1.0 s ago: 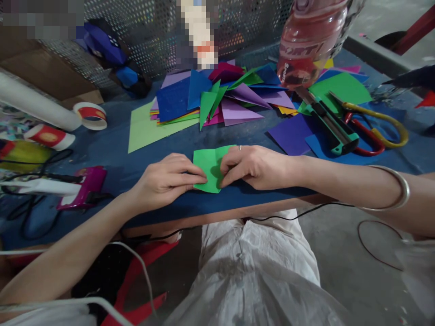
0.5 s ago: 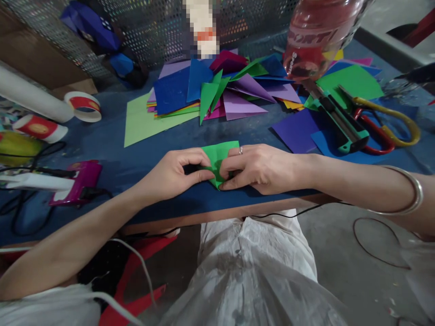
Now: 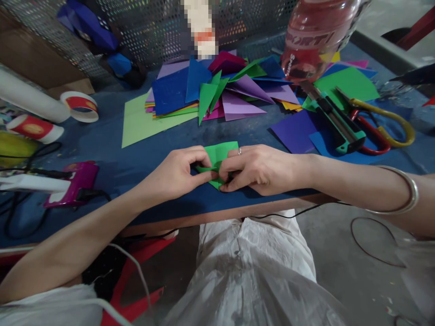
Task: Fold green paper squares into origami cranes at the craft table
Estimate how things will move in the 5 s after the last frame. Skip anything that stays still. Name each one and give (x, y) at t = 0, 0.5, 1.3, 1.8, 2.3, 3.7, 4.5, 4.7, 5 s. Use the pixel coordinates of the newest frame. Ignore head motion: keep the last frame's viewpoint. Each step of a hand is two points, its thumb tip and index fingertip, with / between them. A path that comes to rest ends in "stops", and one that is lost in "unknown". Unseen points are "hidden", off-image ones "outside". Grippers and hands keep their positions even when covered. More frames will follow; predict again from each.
left hand: (217, 172)/(206, 175) (216, 172)/(207, 175) (216, 171)/(206, 176) (214, 173)/(207, 177) (212, 195)/(210, 184) (212, 200)/(210, 182) (196, 185)/(202, 176) (188, 180)/(194, 171) (189, 166)/(188, 166)
right hand: (235, 178)/(223, 196) (244, 163)/(220, 177) (238, 167)/(215, 179) (237, 168)/(214, 178) (236, 168)/(215, 176) (227, 205)/(224, 198) (230, 193)/(221, 195) (230, 192)/(221, 194) (232, 195)/(222, 195)

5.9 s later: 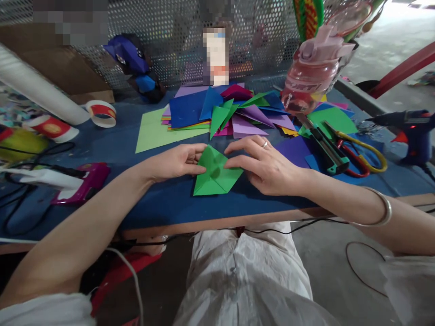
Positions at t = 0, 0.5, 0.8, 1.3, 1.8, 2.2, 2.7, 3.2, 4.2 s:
green origami paper: (216, 172) (228, 170) (227, 176) (224, 174) (222, 174) (221, 173) (221, 172) (225, 173) (227, 172)
left hand: (215, 172)/(221, 162) (213, 173)/(219, 173) (211, 194)/(219, 187) (209, 203)/(219, 198) (207, 206)/(221, 198) (209, 203)/(223, 191) (218, 210)/(230, 195) (214, 212)/(231, 195) (211, 211)/(222, 199)
right hand: (249, 165)/(227, 166) (239, 178)/(240, 184) (240, 187)/(237, 194) (230, 184)/(235, 186) (228, 179)/(234, 180) (229, 178)/(234, 180) (228, 179)/(233, 176) (230, 179)/(230, 167) (239, 167)/(233, 153)

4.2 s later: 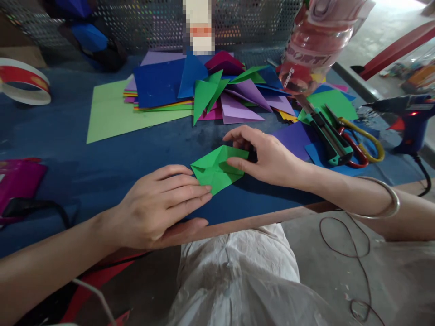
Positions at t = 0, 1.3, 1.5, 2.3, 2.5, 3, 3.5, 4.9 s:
green origami paper: (218, 168) (212, 173) (213, 173) (210, 171) (210, 170) (211, 168) stops
left hand: (200, 217)/(214, 202) (201, 205)/(209, 198) (199, 207)/(209, 200) (197, 213)/(213, 204) (194, 212)/(212, 203) (200, 216)/(220, 197) (205, 223)/(217, 193) (192, 203)/(210, 190)
right hand: (233, 161)/(225, 143) (227, 195)/(228, 191) (225, 197)/(225, 190) (219, 174)/(224, 178) (218, 174)/(225, 177) (218, 174)/(226, 173) (216, 175)/(224, 165) (219, 170)/(227, 174)

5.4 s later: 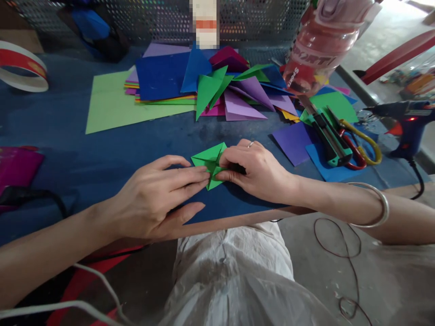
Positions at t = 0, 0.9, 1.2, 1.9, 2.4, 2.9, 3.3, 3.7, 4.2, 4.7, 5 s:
green origami paper: (213, 165) (213, 163) (213, 162) (217, 163) (217, 163) (218, 164) (217, 163) (216, 163) (215, 163) (213, 166) (217, 176)
left hand: (197, 199)/(215, 185) (200, 207)/(220, 188) (201, 206)/(223, 188) (201, 209)/(228, 189) (202, 210)/(223, 189) (203, 210)/(221, 190) (202, 207)/(221, 189) (213, 213)/(222, 193) (208, 219)/(221, 196) (192, 181)/(202, 189) (212, 154)/(211, 137)
right hand: (216, 174)/(225, 173) (218, 171)/(226, 173) (219, 171)/(227, 172) (228, 166)/(228, 157) (233, 167)/(228, 157) (241, 154)/(230, 157) (232, 166)/(227, 169) (216, 178)/(229, 168) (222, 177)/(229, 166) (232, 168)/(233, 162) (229, 151)/(225, 159)

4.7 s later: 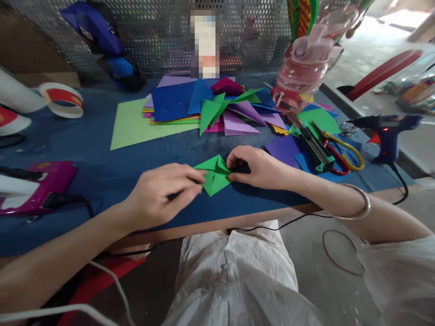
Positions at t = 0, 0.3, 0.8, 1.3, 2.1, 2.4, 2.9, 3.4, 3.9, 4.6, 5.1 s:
green origami paper: (213, 174) (217, 182) (206, 173) (204, 137) (203, 141) (206, 141) (210, 137) (205, 155) (199, 155) (206, 143) (208, 142)
left hand: (196, 186)/(204, 192) (212, 163)/(212, 149) (204, 168)/(207, 150) (202, 147)/(191, 134) (208, 157)/(206, 148) (208, 154)/(204, 143) (203, 143)/(199, 143) (189, 146)/(207, 131) (191, 137)/(185, 155) (189, 132)/(195, 151) (204, 153)/(206, 145)
right hand: (231, 176)/(231, 170) (227, 161)/(223, 167) (209, 139)/(209, 141) (213, 148)/(215, 134) (202, 162)/(208, 156) (204, 160)/(213, 155) (206, 151)/(211, 145) (213, 165)/(219, 166) (214, 165)/(218, 168) (215, 156)/(218, 157) (215, 154)/(218, 152)

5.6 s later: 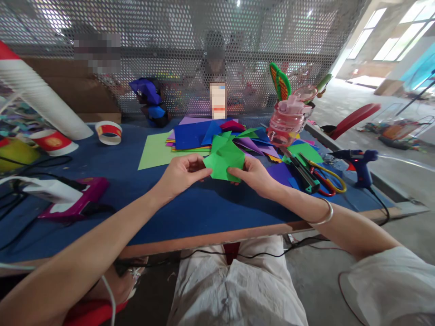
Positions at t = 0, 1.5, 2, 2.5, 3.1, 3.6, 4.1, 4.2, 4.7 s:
green origami paper: (224, 163) (213, 169) (215, 181) (212, 177) (217, 175) stops
left hand: (217, 173)/(207, 173) (216, 176)/(211, 175) (222, 178)/(217, 172) (223, 180)/(217, 176) (227, 178)/(223, 172) (217, 177)/(225, 174) (216, 177)/(221, 164) (216, 178)/(220, 168) (215, 178)/(215, 185)
right hand: (225, 172)/(228, 169) (216, 183)/(217, 167) (224, 178)/(220, 177) (221, 180)/(219, 182) (224, 177)/(223, 180) (222, 179)/(218, 178) (227, 181)/(224, 189) (229, 181)/(221, 186) (226, 180)/(217, 179)

